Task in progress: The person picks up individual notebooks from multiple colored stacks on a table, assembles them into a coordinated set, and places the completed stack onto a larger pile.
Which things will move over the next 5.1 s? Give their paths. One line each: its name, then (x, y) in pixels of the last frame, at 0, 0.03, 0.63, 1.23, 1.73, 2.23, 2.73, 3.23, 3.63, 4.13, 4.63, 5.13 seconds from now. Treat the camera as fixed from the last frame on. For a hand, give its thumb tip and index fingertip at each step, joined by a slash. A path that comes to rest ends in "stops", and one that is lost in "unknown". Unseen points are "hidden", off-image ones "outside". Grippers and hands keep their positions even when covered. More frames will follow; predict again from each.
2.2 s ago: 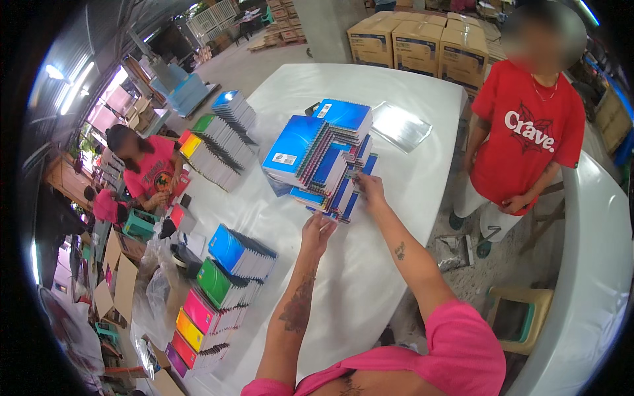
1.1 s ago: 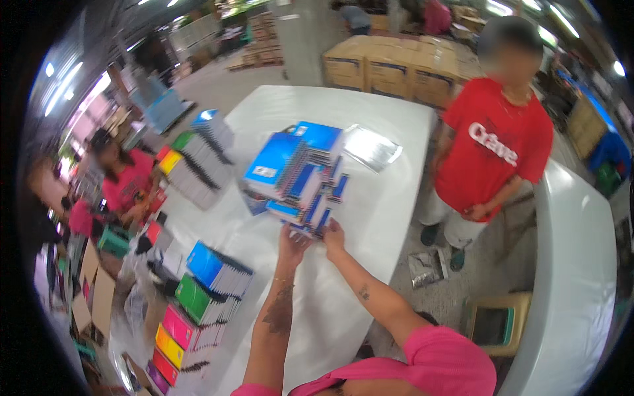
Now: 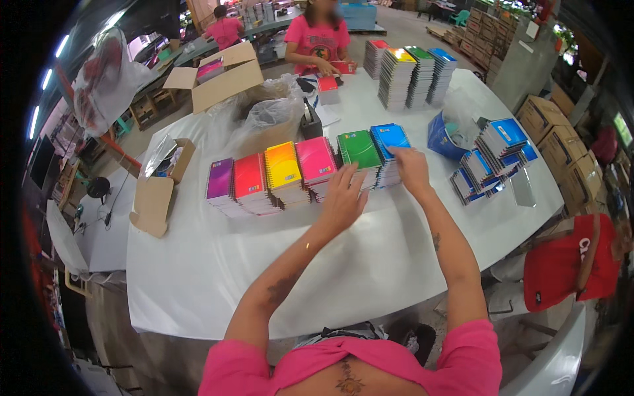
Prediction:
blue spiral notebook: (390, 140) (392, 140) (356, 262) (347, 253) (347, 253) hidden hidden hidden hidden hidden hidden hidden
green spiral notebook: (358, 148) (359, 147) (342, 259) (340, 274) hidden hidden hidden hidden hidden hidden hidden hidden
pink spiral notebook: (315, 157) (315, 157) (315, 157) (312, 158) (345, 294) (345, 294) (345, 294) hidden hidden hidden hidden hidden
yellow spiral notebook: (282, 164) (282, 164) (282, 164) (277, 164) (336, 272) (329, 299) (329, 299) hidden hidden hidden hidden hidden
pink spiral notebook: hidden hidden hidden hidden (314, 160) (336, 238) (355, 270) hidden hidden hidden hidden hidden
red spiral notebook: (249, 174) (249, 174) (249, 174) (249, 174) (249, 174) (241, 186) (323, 286) (323, 286) hidden hidden hidden hidden
green spiral notebook: hidden hidden (353, 153) (353, 153) (353, 153) (353, 153) (349, 157) (335, 295) (337, 319) (337, 319) hidden hidden
yellow spiral notebook: hidden hidden hidden hidden (276, 167) (276, 167) (276, 167) (269, 174) (333, 288) (317, 291) (317, 291) hidden
blue spiral notebook: hidden hidden (384, 144) (384, 144) (384, 144) (384, 144) (384, 144) (384, 144) (388, 145) (345, 272) (354, 265) hidden
purple spiral notebook: (219, 178) (219, 178) (219, 178) (219, 178) (219, 178) (219, 178) (219, 178) (219, 178) (219, 178) (212, 180) (337, 275) hidden
left hand: (367, 193)/(365, 171) (368, 185)/(368, 164) (351, 232)/(351, 220) (276, 184)/(278, 173) (318, 266)/(321, 251) (259, 224)/(261, 214) (289, 194)/(285, 173) (279, 191)/(283, 171) (348, 246)/(339, 241) (216, 197)/(215, 184) (338, 247)/(323, 241) (331, 281)/(328, 249)
right hand: (401, 156)/(396, 148) (407, 154)/(403, 145) (367, 266)/(370, 252) (321, 186)/(313, 171) (357, 233)/(350, 221) (339, 261)/(331, 252) (357, 182)/(355, 160) (358, 257)/(350, 254) (387, 175)/(384, 155) (365, 250)/(354, 247) (365, 265)/(371, 258) (342, 287)/(357, 252)

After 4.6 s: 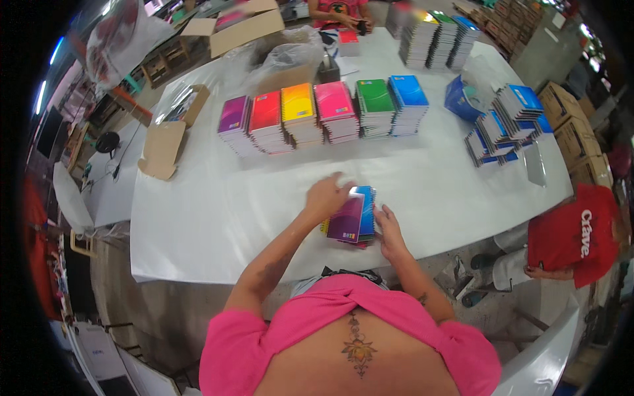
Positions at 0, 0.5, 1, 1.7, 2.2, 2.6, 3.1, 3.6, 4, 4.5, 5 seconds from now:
set of assorted spiral notebooks: hidden (356, 205) (359, 211) (364, 215) (410, 225) (510, 190) (551, 108) (529, 104) (530, 107) (549, 109) (549, 109)
left hand: (350, 186)/(335, 180) (339, 221)/(340, 188) (356, 229)/(353, 199) (364, 233)/(367, 193) (395, 230)/(414, 218) (499, 197)/(520, 177) (511, 93)/(496, 95) (507, 95)/(494, 98) (507, 91)/(491, 97) (476, 132)/(470, 125) (365, 198)/(360, 189)
right hand: (376, 209)/(382, 206) (351, 226)/(369, 194) (347, 226)/(372, 201) (344, 228)/(364, 206) (442, 214)/(404, 215) (535, 193)/(525, 187) (574, 117)/(569, 118) (549, 102)/(543, 106) (550, 106)/(541, 109) (557, 148)/(559, 144) (529, 284)/(549, 251)

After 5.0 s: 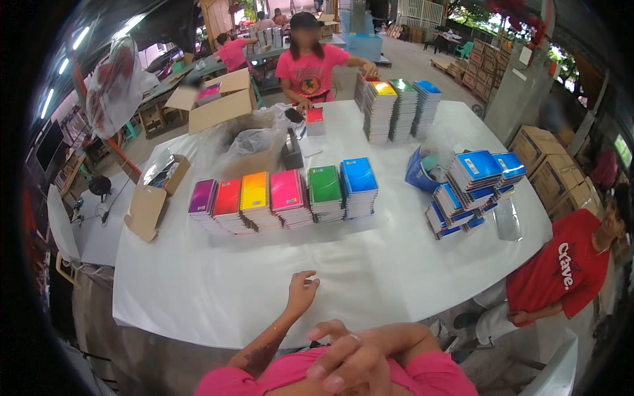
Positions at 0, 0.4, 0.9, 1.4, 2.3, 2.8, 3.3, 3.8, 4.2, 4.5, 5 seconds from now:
left hand: (316, 281)/(311, 273) (294, 293)/(292, 285) (272, 301)/(271, 293) (242, 354)/(244, 360) (241, 388)/(245, 387) (240, 393)/(247, 390) (243, 390)/(251, 385) (258, 315)/(258, 308) (295, 324)/(293, 311) (444, 380)/(449, 371) outside
right hand: (381, 393)/(367, 380) outside (205, 373)/(180, 349) (329, 365)/(333, 370) (351, 391)/(345, 384) (352, 394)/(339, 384) (350, 383)/(342, 378) (306, 289)/(307, 286) (295, 289)/(295, 287) stops

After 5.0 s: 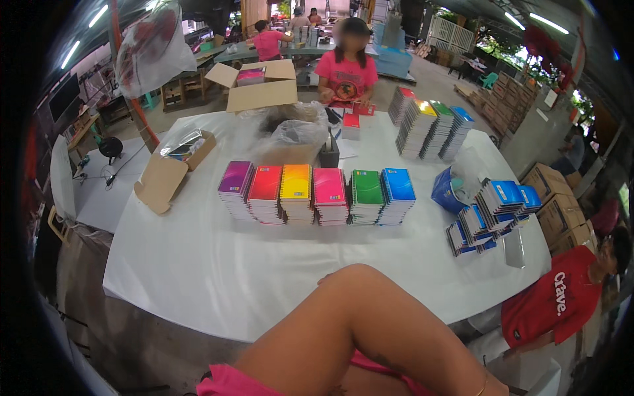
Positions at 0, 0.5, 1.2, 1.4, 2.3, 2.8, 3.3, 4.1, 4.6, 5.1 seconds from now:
left hand: outside outside outside outside (286, 288)/(289, 280) (291, 286)/(294, 277) (293, 285)/(296, 275) (295, 301)/(301, 288) outside outside
right hand: (321, 284)/(321, 282) (320, 284)/(320, 282) (317, 286)/(316, 285) (324, 284)/(323, 280) outside/(144, 395) outside outside outside (429, 390)/outside outside

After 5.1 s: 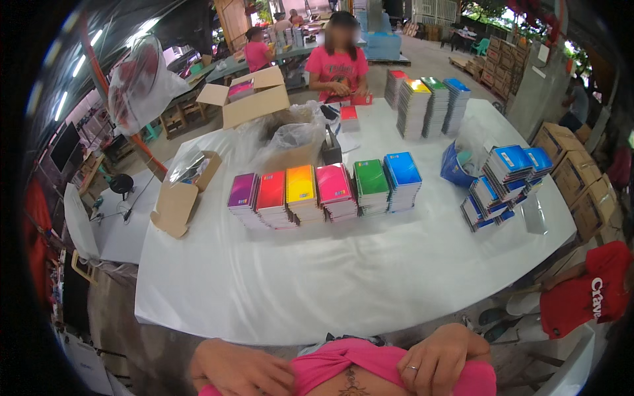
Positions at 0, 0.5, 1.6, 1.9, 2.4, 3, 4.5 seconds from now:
left hand: outside (247, 388)/(268, 383) (314, 302)/(307, 289) (312, 303)/(305, 291) (313, 305)/(305, 292) (314, 302)/(307, 289) (317, 293)/(309, 280)
right hand: outside (400, 344)/(388, 346) (360, 314)/(360, 306) (359, 317)/(360, 309) (359, 318)/(359, 311) (361, 314)/(361, 306) (364, 305)/(364, 298)

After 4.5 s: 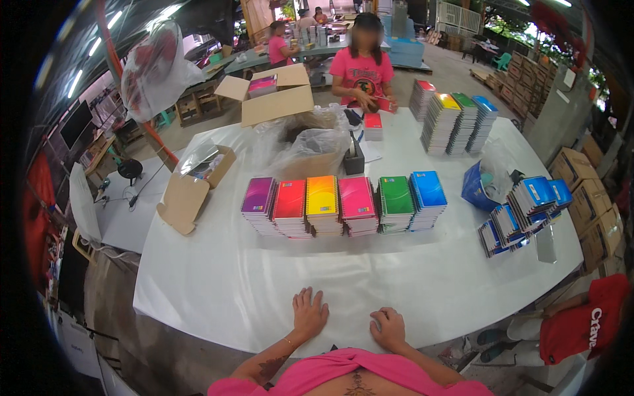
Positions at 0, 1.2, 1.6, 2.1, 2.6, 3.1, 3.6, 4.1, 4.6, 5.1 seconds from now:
blue spiral notebook: (428, 189) (428, 189) (428, 189) (428, 189) (428, 189) (428, 189) (428, 189) (428, 189) (426, 190) (384, 296)
green spiral notebook: (396, 195) (396, 195) (396, 195) (396, 195) (396, 195) (396, 195) (396, 195) (396, 195) (396, 193) (365, 306)

